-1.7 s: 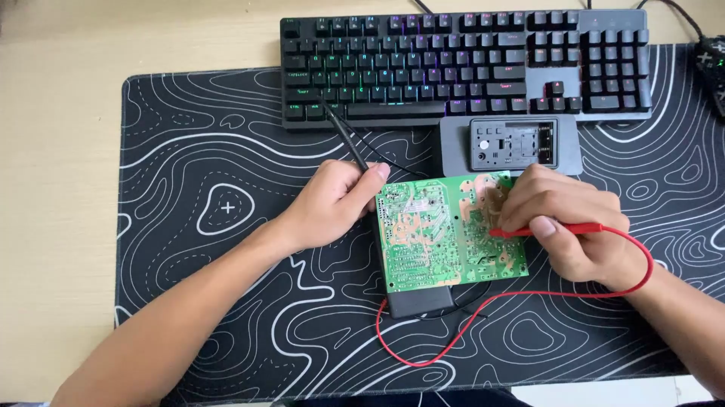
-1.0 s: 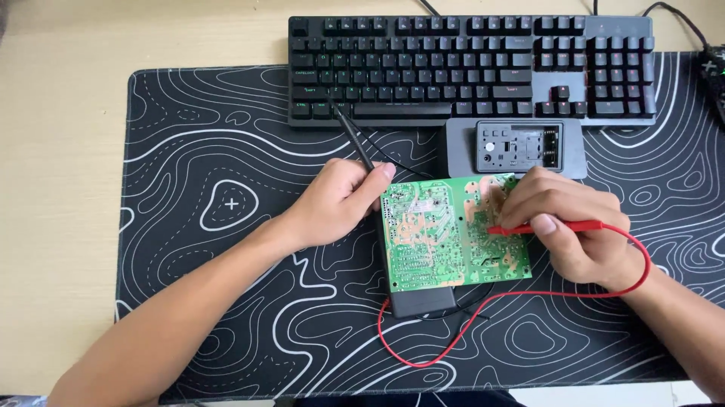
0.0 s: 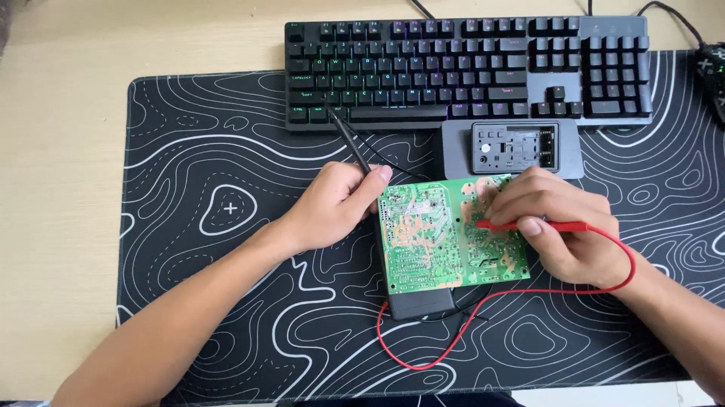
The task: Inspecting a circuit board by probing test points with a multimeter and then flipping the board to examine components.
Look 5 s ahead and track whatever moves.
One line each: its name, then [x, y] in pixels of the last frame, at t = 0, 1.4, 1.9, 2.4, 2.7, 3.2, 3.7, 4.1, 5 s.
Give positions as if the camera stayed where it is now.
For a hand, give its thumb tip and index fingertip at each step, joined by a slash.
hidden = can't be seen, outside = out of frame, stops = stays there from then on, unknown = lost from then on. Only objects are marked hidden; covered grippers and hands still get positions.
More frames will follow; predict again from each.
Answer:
red multimeter probe: [529, 226] [497, 249] [486, 257] [484, 267] stops
right hand: [525, 219]/[496, 225] [488, 255]/[463, 239] [478, 274]/[450, 249] [481, 286]/[446, 258] stops

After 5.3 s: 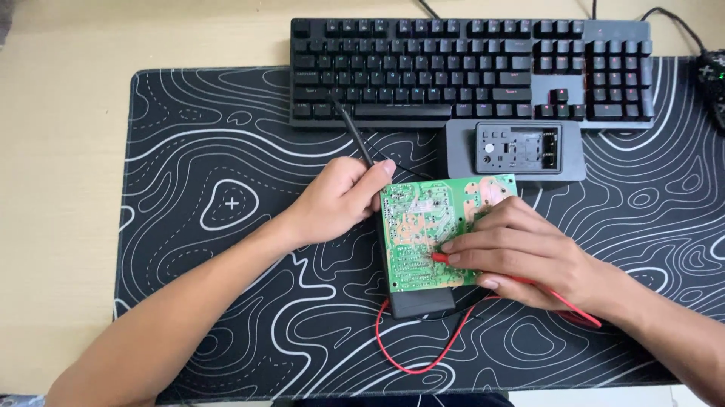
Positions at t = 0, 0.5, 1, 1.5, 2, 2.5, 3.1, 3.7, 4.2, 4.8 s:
red multimeter probe: [489, 271] [490, 271] [490, 272] [490, 273] [490, 273] [490, 274] [491, 272] [490, 272] [488, 271] [496, 255]
left hand: [395, 165]/[367, 215] [396, 164]/[362, 215] [395, 166]/[362, 214] [394, 168]/[354, 212] [394, 167]/[351, 206] [389, 163]/[358, 210] [393, 164]/[361, 215] [394, 163]/[369, 214] [392, 161]/[369, 205] [395, 164]/[363, 209]
right hand: [481, 285]/[448, 262] [480, 285]/[451, 261] [480, 285]/[449, 261] [482, 287]/[450, 262] [481, 285]/[449, 261] [480, 286]/[451, 262] [481, 286]/[449, 260] [479, 284]/[450, 261] [481, 284]/[452, 261] [486, 270]/[459, 251]

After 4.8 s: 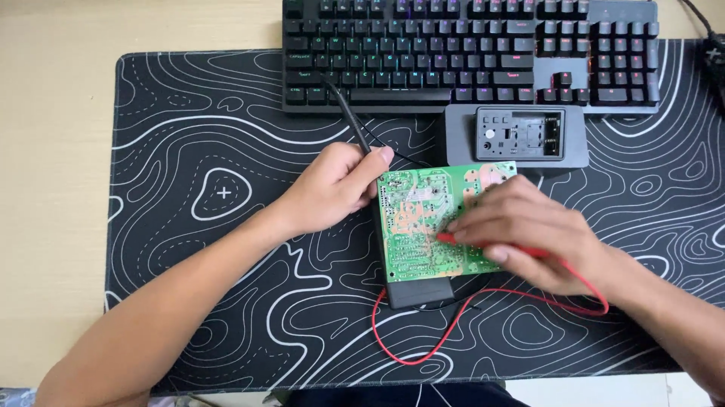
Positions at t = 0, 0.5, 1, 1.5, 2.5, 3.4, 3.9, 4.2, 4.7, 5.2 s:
red multimeter probe: [496, 245] [499, 227] [523, 203] [558, 189] [554, 191] [547, 210] [550, 214] [537, 213] [544, 213] [557, 213]
right hand: [485, 260]/[458, 242] [494, 233]/[465, 214] [520, 195]/[493, 194] [566, 167]/[536, 178] [561, 173]/[541, 182] [533, 189]/[524, 200] [538, 189]/[531, 207] [523, 193]/[516, 200] [533, 190]/[522, 201] [544, 188]/[530, 205]

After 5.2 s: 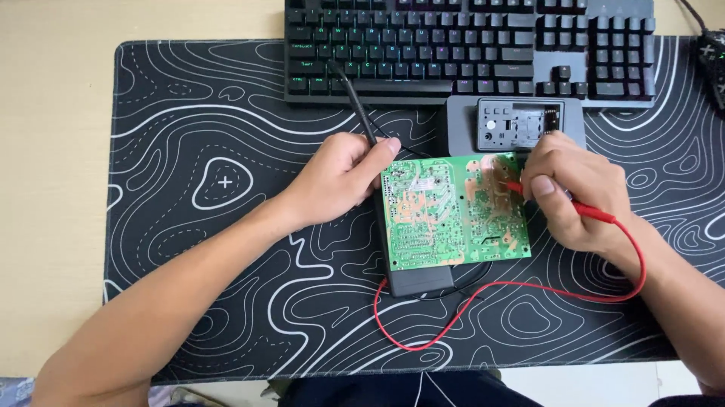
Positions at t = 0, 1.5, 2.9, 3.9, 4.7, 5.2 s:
red multimeter probe: [557, 202] [544, 202] [556, 202] [545, 198] [549, 195] [542, 194]
right hand: [544, 177]/[530, 196] [533, 183]/[520, 194] [546, 180]/[528, 197] [533, 173]/[519, 189] [538, 169]/[519, 185] [528, 171]/[515, 182]

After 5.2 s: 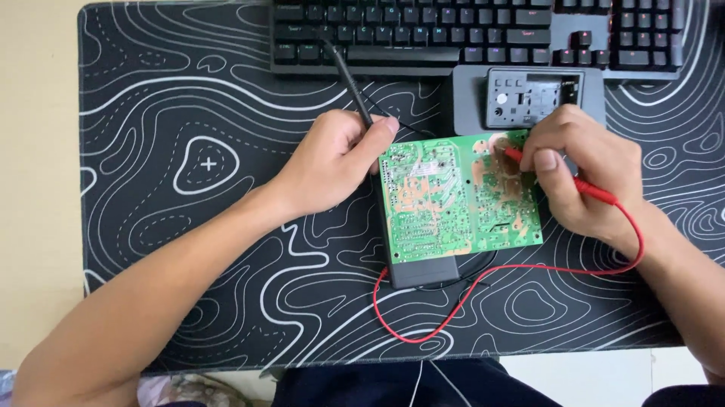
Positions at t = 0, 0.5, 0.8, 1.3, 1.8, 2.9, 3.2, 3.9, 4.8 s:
red multimeter probe: [557, 176] [569, 184] [570, 185] [557, 192] [562, 188] [572, 179] [571, 175] [567, 181] [556, 193]
right hand: [544, 151]/[527, 163] [557, 152]/[539, 177] [559, 155]/[542, 179] [545, 165]/[528, 183] [552, 161]/[530, 179] [559, 149]/[536, 172] [557, 144]/[534, 169] [555, 155]/[531, 173] [541, 168]/[523, 184]

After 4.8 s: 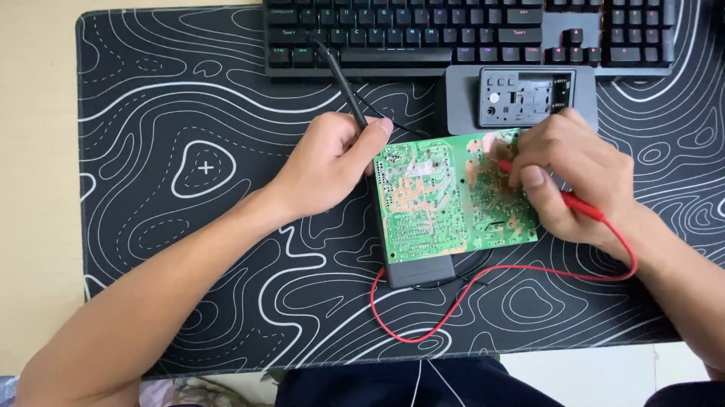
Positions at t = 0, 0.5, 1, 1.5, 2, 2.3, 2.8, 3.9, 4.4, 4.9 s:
red multimeter probe: [548, 190] [553, 184] [549, 188] [561, 185] [555, 184] [559, 176] [557, 186] [568, 163] stops
right hand: [532, 166]/[516, 183] [541, 158]/[524, 176] [535, 165]/[517, 179] [547, 157]/[528, 175] [540, 158]/[522, 175] [545, 150]/[528, 166] [541, 160]/[522, 180] [547, 139]/[528, 164] [530, 141]/[528, 146] [537, 140]/[532, 149]

